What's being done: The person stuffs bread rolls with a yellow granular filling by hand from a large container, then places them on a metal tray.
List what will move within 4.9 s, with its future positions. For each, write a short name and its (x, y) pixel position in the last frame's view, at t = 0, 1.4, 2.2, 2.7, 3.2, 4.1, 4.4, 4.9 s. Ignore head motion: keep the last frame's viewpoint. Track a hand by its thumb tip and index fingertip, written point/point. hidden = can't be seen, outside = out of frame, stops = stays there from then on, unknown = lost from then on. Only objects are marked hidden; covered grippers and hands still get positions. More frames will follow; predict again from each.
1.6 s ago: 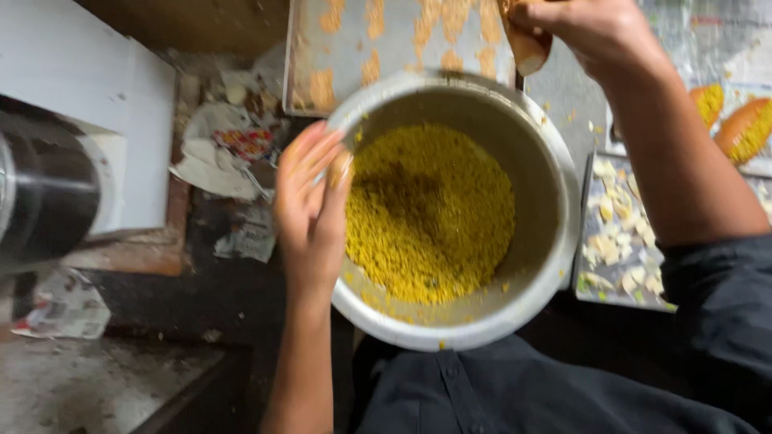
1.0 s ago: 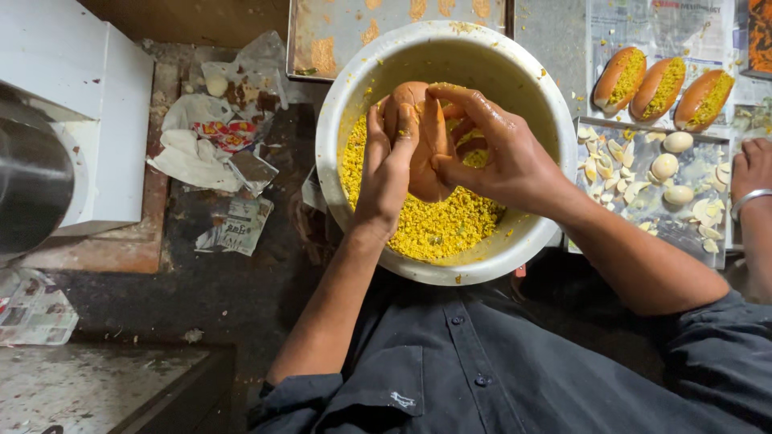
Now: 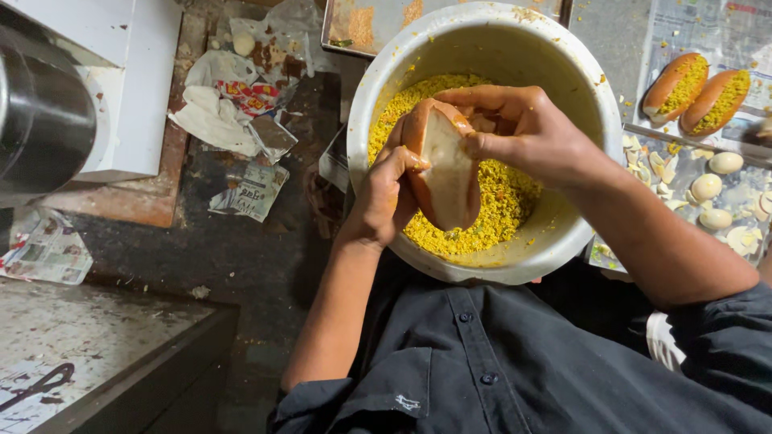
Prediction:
split bread roll: (442, 164) (415, 141) (447, 152) (440, 127) (439, 140) (464, 150) (446, 141) (447, 143)
left hand: (421, 158)/(433, 107) (419, 134)/(390, 92) (443, 131)/(442, 102) (416, 103)/(421, 94) (432, 120)/(429, 93) (457, 133)/(452, 97) (432, 117)/(432, 92) (438, 111)/(444, 94)
right hand: (461, 147)/(442, 96) (479, 247)/(485, 241) (502, 127)/(484, 110) (421, 235)/(417, 229) (514, 167)/(492, 175) (505, 126)/(489, 101) (503, 166)/(484, 146) (477, 169)/(476, 103)

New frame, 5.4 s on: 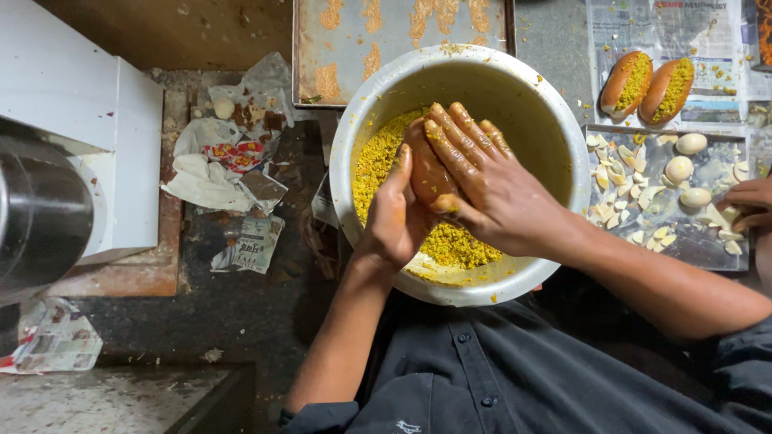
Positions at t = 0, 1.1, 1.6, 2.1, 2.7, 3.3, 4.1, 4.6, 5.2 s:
split bread roll: (432, 166) (422, 167) hidden hidden (648, 27) stops
split bread roll: hidden hidden hidden hidden hidden outside outside outside (434, 75)
left hand: (399, 149)/(435, 125) (417, 153)/(417, 129) (439, 157)/(423, 137) (379, 173)/(377, 153) (326, 219)/(327, 198) (308, 188)/(299, 170) outside outside (449, 144)/(390, 54)
right hand: (437, 199)/(432, 124) (433, 203)/(455, 101) unknown

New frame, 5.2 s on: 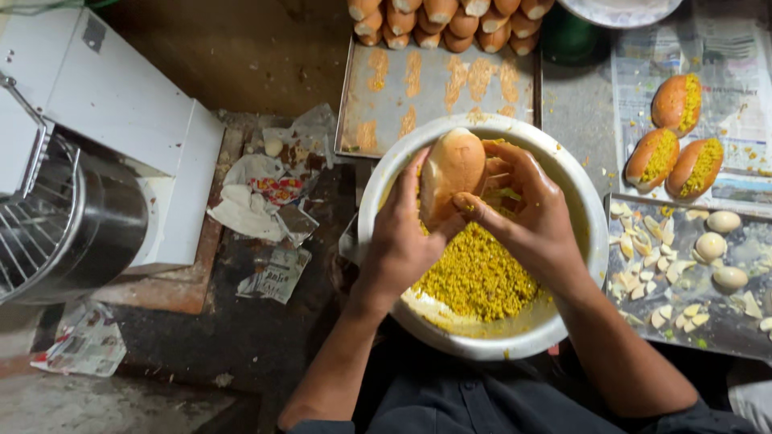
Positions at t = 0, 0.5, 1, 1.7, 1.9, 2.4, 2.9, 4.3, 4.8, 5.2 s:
split bread roll: (452, 176) (428, 247) (431, 241) (366, 229) (355, 234) (406, 226) (461, 232) (433, 226) (440, 221) (422, 229)
left hand: (468, 220)/(422, 141) (422, 250)/(412, 193) (397, 220)/(416, 200) (357, 220)/(360, 188) (358, 237)/(362, 203) (411, 236)/(402, 193) (447, 230)/(442, 198) (416, 216)/(426, 221) (402, 201)/(440, 187) (379, 197)/(419, 181)
right hand: (466, 202)/(483, 149) (455, 223)/(449, 179) (463, 204)/(441, 186) (403, 250)/(392, 237) (433, 278)/(429, 268) (484, 326)/(474, 315) (500, 211)/(477, 193) (504, 205)/(497, 189) (462, 266)/(459, 203) (516, 193)/(506, 182)

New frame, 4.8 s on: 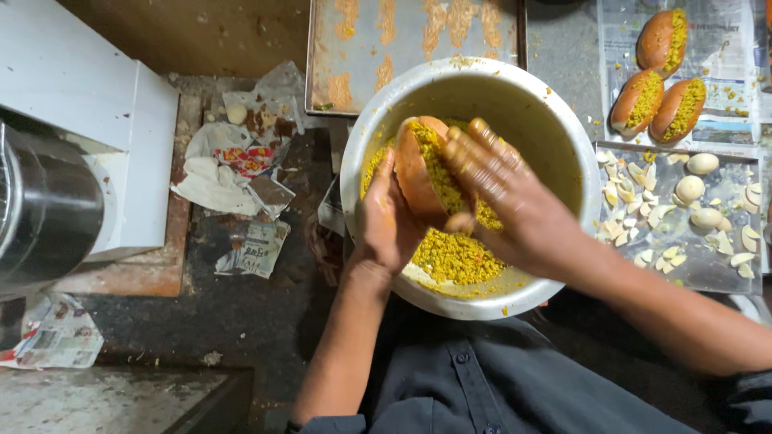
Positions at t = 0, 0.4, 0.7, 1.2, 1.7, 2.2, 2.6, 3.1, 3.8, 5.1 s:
split bread roll: (432, 171) (412, 180) (399, 182) (410, 187) (422, 184) (408, 171) (413, 183) (432, 173) (431, 181) (407, 180)
left hand: (383, 156)/(422, 138) (357, 153)/(400, 133) (341, 150)/(397, 135) (357, 156)/(392, 138) (373, 160)/(398, 147) (355, 149)/(386, 129) (366, 156)/(392, 138) (385, 151)/(413, 135) (385, 151)/(413, 135) (353, 149)/(383, 130)
right hand: (454, 221)/(448, 151) (509, 136)/(496, 124) (470, 198)/(459, 188) (492, 281)/(473, 283) (479, 155)/(452, 143) (462, 252)/(452, 241) (495, 275)/(476, 274) (465, 184)/(446, 168) (471, 139)/(453, 125) (505, 258)/(501, 254)

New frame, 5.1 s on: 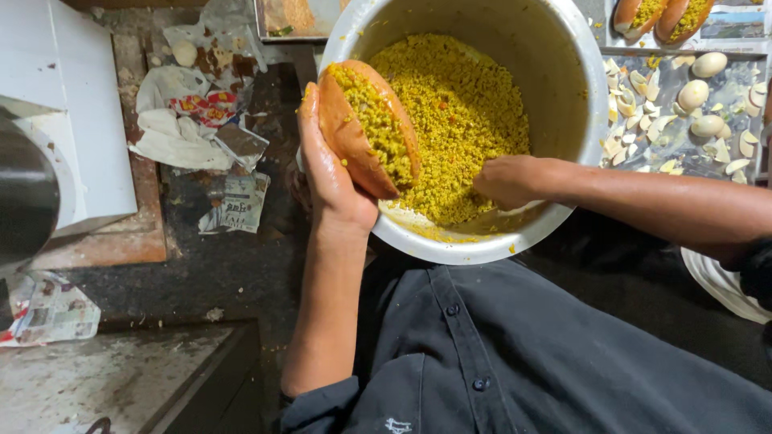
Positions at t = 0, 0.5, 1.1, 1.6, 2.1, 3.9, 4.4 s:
split bread roll: (368, 128) (403, 137) (412, 130) (384, 125) (379, 116) outside outside
left hand: (305, 96)/(340, 69) (350, 102)/(379, 78) (351, 98)/(386, 76) (326, 112)/(363, 84) (314, 89)/(363, 57) unknown
right hand: (494, 199)/(490, 194) (477, 150)/(448, 135) (459, 135)/(433, 124) (380, 182)/(366, 90) (391, 159)/(416, 20) (541, 80)/(531, 55) (456, 107)/(485, 13)

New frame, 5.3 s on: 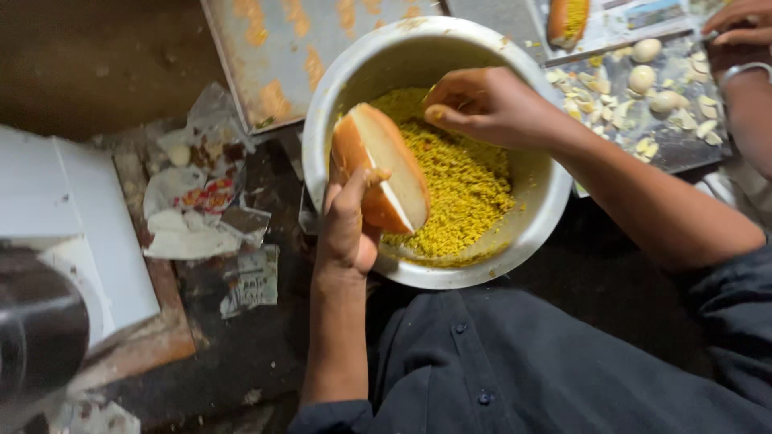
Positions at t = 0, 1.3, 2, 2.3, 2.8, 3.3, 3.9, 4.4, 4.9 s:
split bread roll: (381, 169) (206, 340) outside outside outside (272, 415) (357, 282) (288, 278) (308, 280)
left hand: (373, 171)/(361, 135) (188, 356)/(164, 320) outside outside outside outside/(243, 380) (346, 306)/(334, 253) (279, 311)/(274, 255) (303, 313)/(278, 245)
right hand: (434, 119)/(435, 108) (422, 184)/(417, 176) (274, 342)/(256, 345) outside outside (483, 186)/(486, 161) (492, 236)/(511, 178) (463, 324)/(475, 273) (391, 326)/(400, 297)

